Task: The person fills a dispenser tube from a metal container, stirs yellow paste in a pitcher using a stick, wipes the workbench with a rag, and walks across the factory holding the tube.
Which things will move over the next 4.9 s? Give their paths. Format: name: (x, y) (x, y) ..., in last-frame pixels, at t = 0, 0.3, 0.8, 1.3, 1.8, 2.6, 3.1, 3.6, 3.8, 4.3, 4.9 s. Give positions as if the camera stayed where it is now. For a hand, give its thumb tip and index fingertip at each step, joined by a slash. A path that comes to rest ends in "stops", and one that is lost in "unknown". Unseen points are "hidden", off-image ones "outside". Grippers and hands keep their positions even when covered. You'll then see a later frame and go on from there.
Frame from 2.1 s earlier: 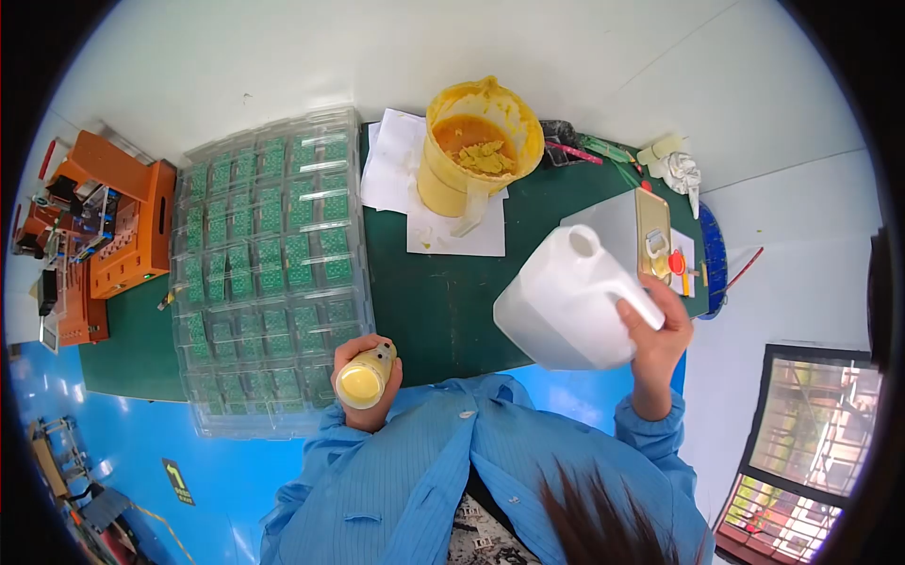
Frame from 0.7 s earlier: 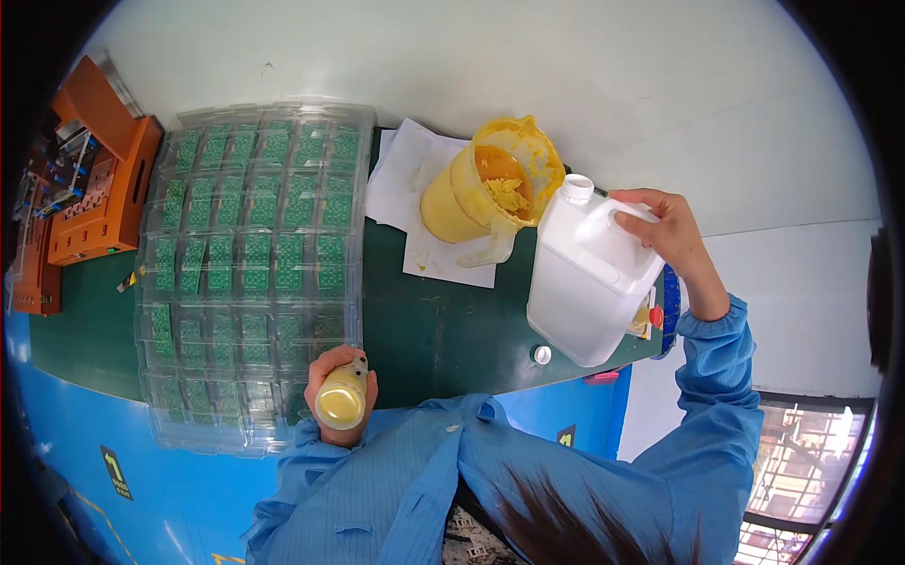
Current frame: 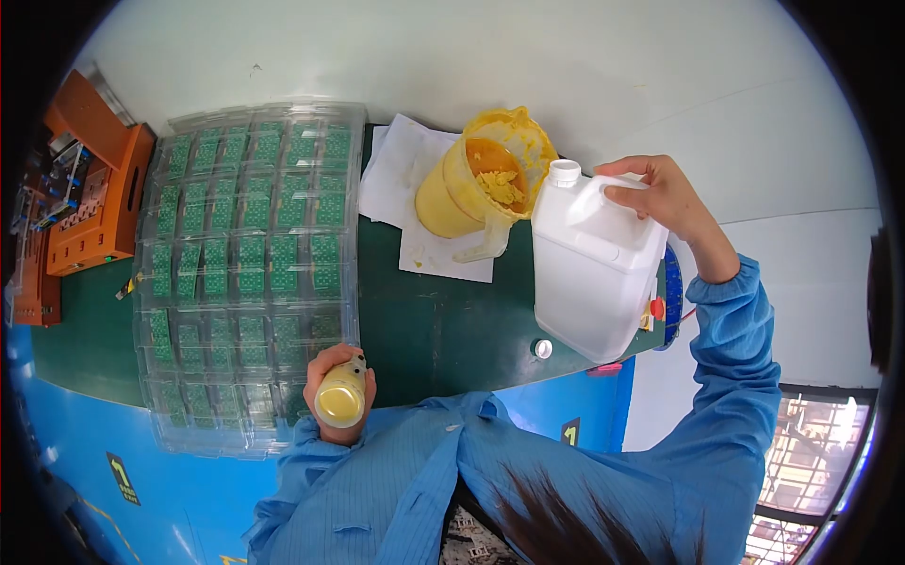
right hand: (611, 192)/(600, 176) (608, 188)/(598, 173) (604, 181)/(593, 168) (601, 179)/(591, 167) (601, 178)/(591, 166) (603, 177)/(590, 165) (603, 178)/(590, 163) (602, 176)/(590, 162) (604, 179)/(592, 165) (605, 182)/(594, 167) (645, 256)/(646, 232)

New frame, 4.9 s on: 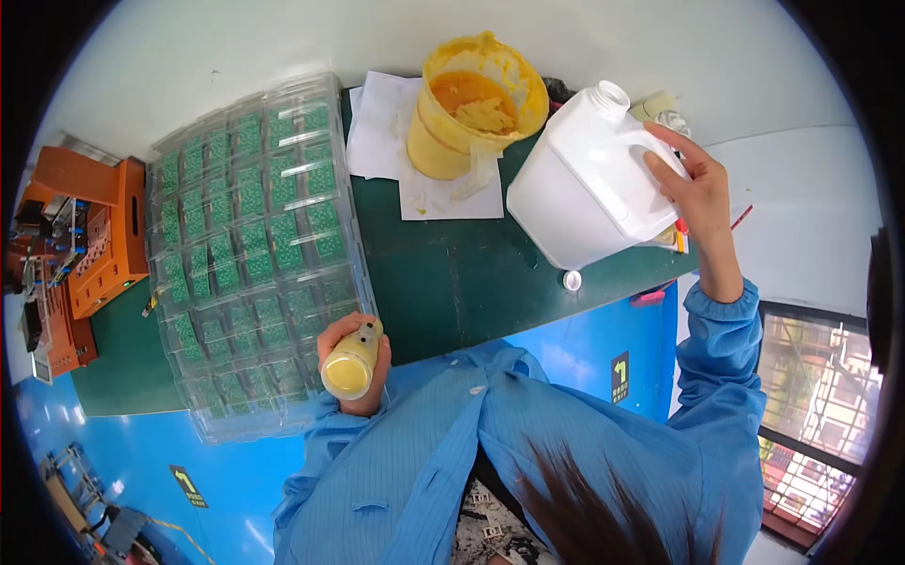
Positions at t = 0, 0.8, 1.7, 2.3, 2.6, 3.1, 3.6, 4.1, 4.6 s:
white plastic jug: (588, 184) (544, 290) (518, 291) (518, 291) (518, 291) (518, 291) (518, 291) (524, 286) (534, 302)
white screw cap: (571, 280) (571, 280) (622, 252) (599, 258) (585, 261) (558, 268) (553, 259) (560, 263) (577, 322)
yellow dispenser tube: (352, 360) (393, 376) (425, 393) (396, 394) (389, 399) (365, 398) (371, 362) (379, 373) (441, 452)
left hand: (384, 340)/(354, 323) (425, 359)/(402, 339) (451, 368)/(427, 359) (427, 371)/(398, 359) (423, 374)/(394, 364) (398, 375)/(367, 364) (397, 363)/(367, 345) (406, 370)/(383, 352) (462, 434)/(438, 436)
right hand: (647, 158)/(645, 132) (563, 323)/(580, 309) (612, 265)/(625, 253) (572, 287)/(566, 255) (564, 286)/(570, 258) (550, 289)/(572, 255) (539, 277)/(574, 261) (560, 300)/(594, 300) (601, 363)/(602, 359)

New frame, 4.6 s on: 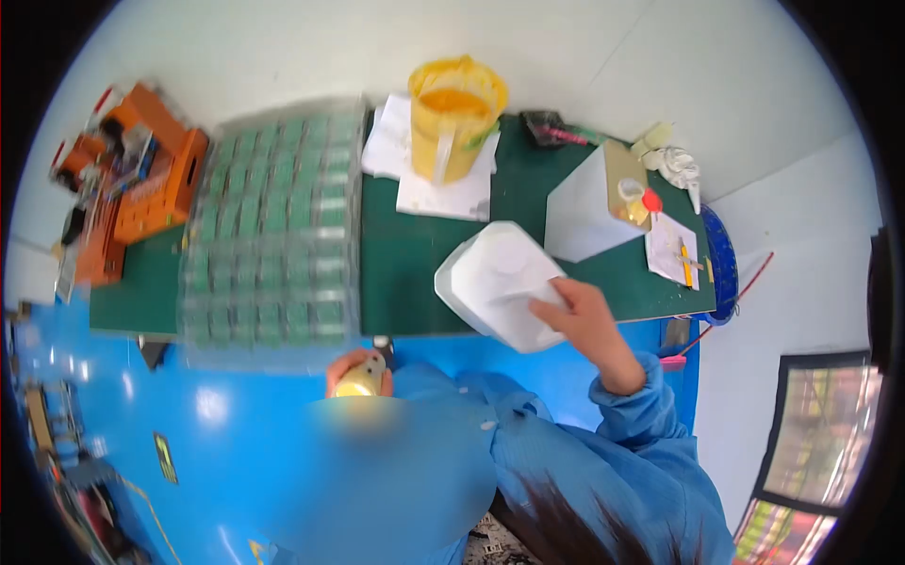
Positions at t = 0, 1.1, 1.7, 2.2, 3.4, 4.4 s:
white plastic jug: (502, 285) (497, 323) (478, 249) hidden hidden hidden
white screw cap: (508, 254) (490, 308) hidden hidden hidden hidden
yellow dispenser tube: (361, 381) (423, 483) hidden hidden hidden hidden
white rag: (677, 168) (677, 168) (677, 168) (677, 168) (677, 168) (716, 191)
left hand: (389, 373)/(360, 357) (430, 473)/(414, 474) (435, 423)/(421, 424) (428, 404)/(414, 406) (471, 423)/(447, 411) (539, 307)/(506, 303)
right hand: (536, 303)/(545, 309) (499, 326)/(503, 329) (475, 241)/(476, 248) (470, 239)/(468, 244) (602, 388)/(593, 391) (722, 200)/(723, 197)

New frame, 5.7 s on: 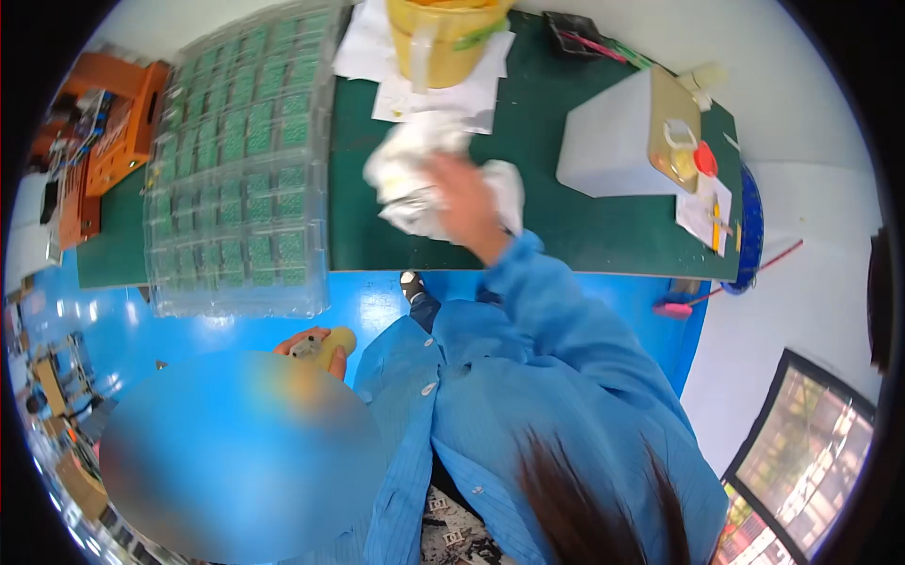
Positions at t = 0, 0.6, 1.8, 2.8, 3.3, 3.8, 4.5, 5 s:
yellow dispenser tube: (320, 359) (321, 354) hidden hidden hidden (696, 260) (723, 282) (723, 287)
white rag: (424, 172) (455, 171) (673, 247) (722, 256) (736, 241) (758, 230) (760, 235) (743, 250)
laminated printed sheet: (704, 212) (704, 212) (704, 212) (708, 202) (678, 175) (668, 174) stops
yellow utility knife: (715, 226) (715, 226) (715, 226) (729, 222) (705, 180) (691, 172) stops
wooden-handled spatula: (723, 226) (723, 226) (723, 226) (736, 216) (718, 180) (701, 170) stops
small green strip: (697, 159) (697, 159) (697, 159) (689, 183) (655, 163) stops
left hand: (341, 351)/(296, 338) (336, 352)/(294, 337) (456, 314)/(431, 290) (677, 290)/(684, 266) (674, 279)/(680, 254) (691, 275)/(699, 252) (718, 287)/(728, 273) (717, 287)/(728, 271)
right hand: (443, 197)/(429, 167) (469, 200)/(463, 174) (627, 266)/(640, 242) (695, 251)/(701, 237) (684, 233)/(689, 217) (719, 229)/(721, 221) (717, 235)/(719, 228) (698, 260)/(702, 248)

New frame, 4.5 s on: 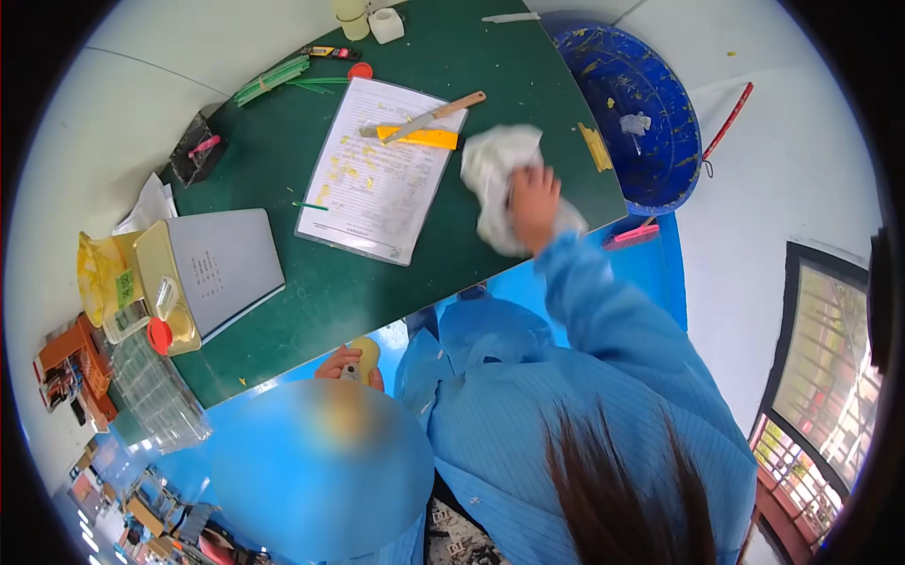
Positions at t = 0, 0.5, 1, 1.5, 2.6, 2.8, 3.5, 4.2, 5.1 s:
yellow dispenser tube: (353, 376) (342, 390) (320, 409) (310, 412) (313, 404) (316, 410) (307, 409) (330, 386) (373, 369)
white rag: (506, 184) (480, 237) (472, 258) (505, 212) (489, 224) (491, 205) (539, 161) (602, 131) (613, 79)
left hand: (373, 371)/(336, 371) (366, 376)/(329, 372) (345, 391)/(310, 390) (335, 397)/(300, 394) (343, 388)/(308, 386) (346, 391)/(309, 389) (336, 389)/(301, 387) (362, 367)/(324, 362) (405, 346)/(366, 341)
right hand: (516, 188)/(515, 175) (494, 247)/(491, 226) (485, 248)/(483, 233) (516, 209)/(517, 188) (499, 212)/(501, 197) (502, 197)/(512, 178) (550, 150)/(564, 134) (610, 116)/(616, 107) (607, 100)/(596, 87)

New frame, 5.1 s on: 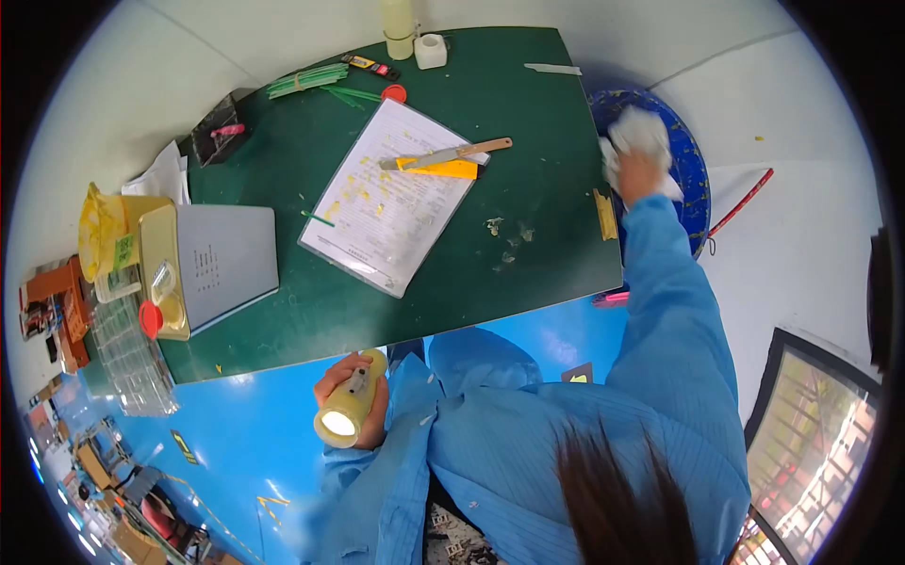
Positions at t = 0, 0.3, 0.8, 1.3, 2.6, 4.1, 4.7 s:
yellow dispenser tube: (351, 398) (350, 408) (315, 450) (285, 455) (280, 463) (291, 498) (288, 493)
white rag: (638, 150) (573, 191) (474, 309) (402, 315) (346, 323) (282, 368) (215, 304)
laminated printed sheet: (392, 196) (392, 196) (392, 196) (388, 190) (483, 168) stops
small green strip: (318, 218) (318, 218) (318, 218) (328, 225) (440, 158) stops
left hand: (384, 382)/(348, 371) (381, 384)/(345, 378) (344, 427)/(306, 423) (313, 438)/(278, 434) (302, 442)/(267, 442) (294, 476)/(275, 486) (296, 474)/(272, 482)
right hand: (627, 170)/(619, 154) (571, 230)/(558, 209) (466, 335)/(434, 296) (378, 292)/(370, 253) (355, 327)/(331, 309) (286, 368)/(278, 373) (223, 305)/(216, 299)

